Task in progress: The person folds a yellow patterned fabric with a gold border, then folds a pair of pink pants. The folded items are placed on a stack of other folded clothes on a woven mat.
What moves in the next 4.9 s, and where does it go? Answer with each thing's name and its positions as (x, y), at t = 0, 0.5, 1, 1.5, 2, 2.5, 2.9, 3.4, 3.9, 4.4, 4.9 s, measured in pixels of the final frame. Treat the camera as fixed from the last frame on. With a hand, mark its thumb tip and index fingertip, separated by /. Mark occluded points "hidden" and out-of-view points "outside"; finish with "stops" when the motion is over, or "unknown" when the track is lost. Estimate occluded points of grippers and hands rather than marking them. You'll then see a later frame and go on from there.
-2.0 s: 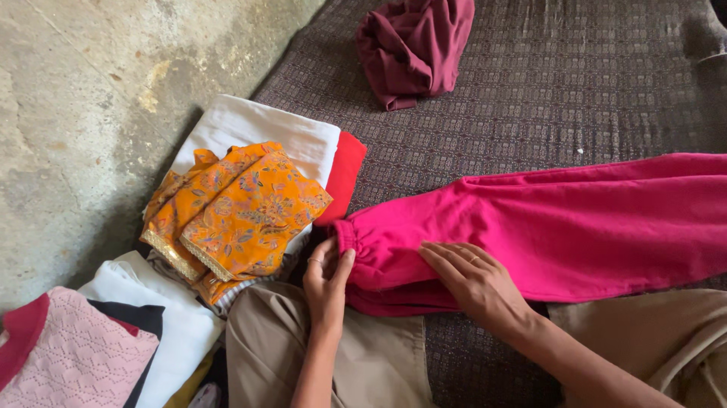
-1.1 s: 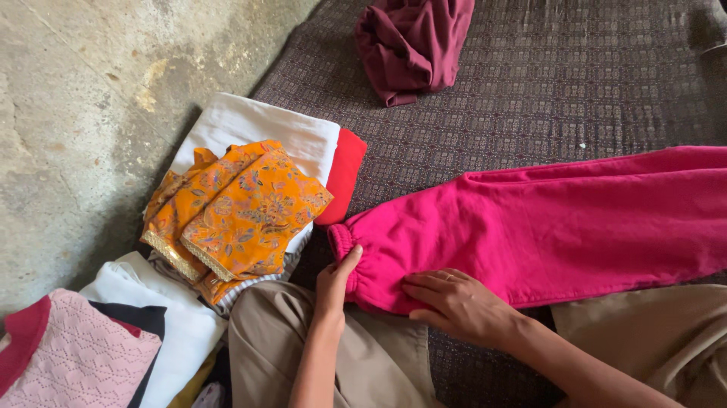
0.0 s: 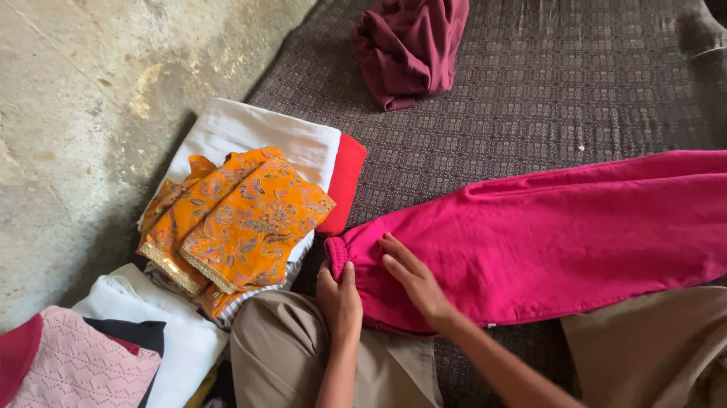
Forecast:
pink pants: (540, 244) (539, 241) (562, 246) (573, 233) (574, 231) (555, 229) (555, 229) (547, 232) (546, 237) (511, 260) (536, 256)
left hand: (347, 261)/(332, 253) (346, 265)/(322, 240) (439, 261)/(420, 225) (478, 239)/(463, 197) (474, 227)/(460, 191) (467, 222)/(452, 188) (414, 238)/(405, 212) (357, 264)/(319, 263) (360, 257)/(352, 248) (305, 267)/(312, 251) (349, 266)/(386, 245)
right hand: (386, 261)/(380, 240) (539, 217)/(526, 196) (478, 211)/(480, 200) (485, 186)/(485, 179) (483, 200)/(476, 182) (517, 237)/(507, 198) (548, 266)/(556, 225) (465, 261)/(464, 231) (446, 263)/(433, 248) (363, 237)/(351, 223) (449, 219)/(410, 235)

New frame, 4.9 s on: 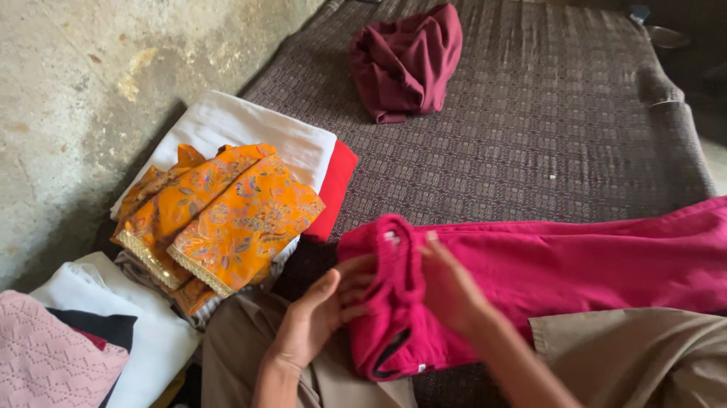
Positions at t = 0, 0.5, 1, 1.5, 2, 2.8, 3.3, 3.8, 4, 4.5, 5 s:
pink pants: (517, 278) (542, 265) (547, 274) (548, 276) (489, 286) (487, 290) (492, 289) (494, 285) (487, 287) (486, 289) (490, 285)
left hand: (331, 275)/(367, 257) (478, 325)/(477, 282) (432, 289)/(390, 252) (426, 289)/(418, 281) (338, 272)/(309, 256) (332, 277)/(317, 252) (346, 271)/(333, 241) (480, 244)/(471, 223) (469, 252)/(458, 230) (470, 251)/(458, 230) (466, 238)/(453, 241)
right hand: (431, 236)/(390, 249) (491, 260)/(481, 254) (522, 264)/(538, 263) (509, 266)/(535, 245) (471, 279)/(474, 256) (619, 246)/(627, 235) (643, 261)/(666, 244) outside (697, 258)/(708, 241) (674, 251)/(683, 236) (649, 209)/(660, 198)

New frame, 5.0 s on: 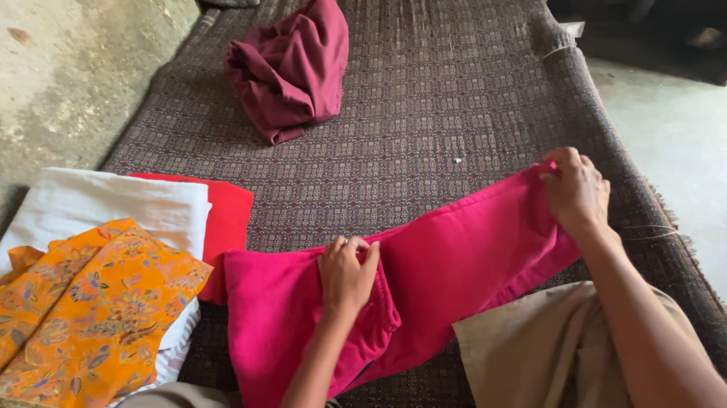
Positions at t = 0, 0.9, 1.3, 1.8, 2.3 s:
left hand: (375, 247)/(366, 251) (365, 251)/(362, 252) (345, 238)/(341, 243) (356, 247)/(348, 238) (393, 313)/(375, 257)
right hand: (544, 170)/(552, 156) (553, 197)/(566, 184) (531, 186)/(552, 188) (532, 189)/(572, 179) (532, 188)/(559, 186)

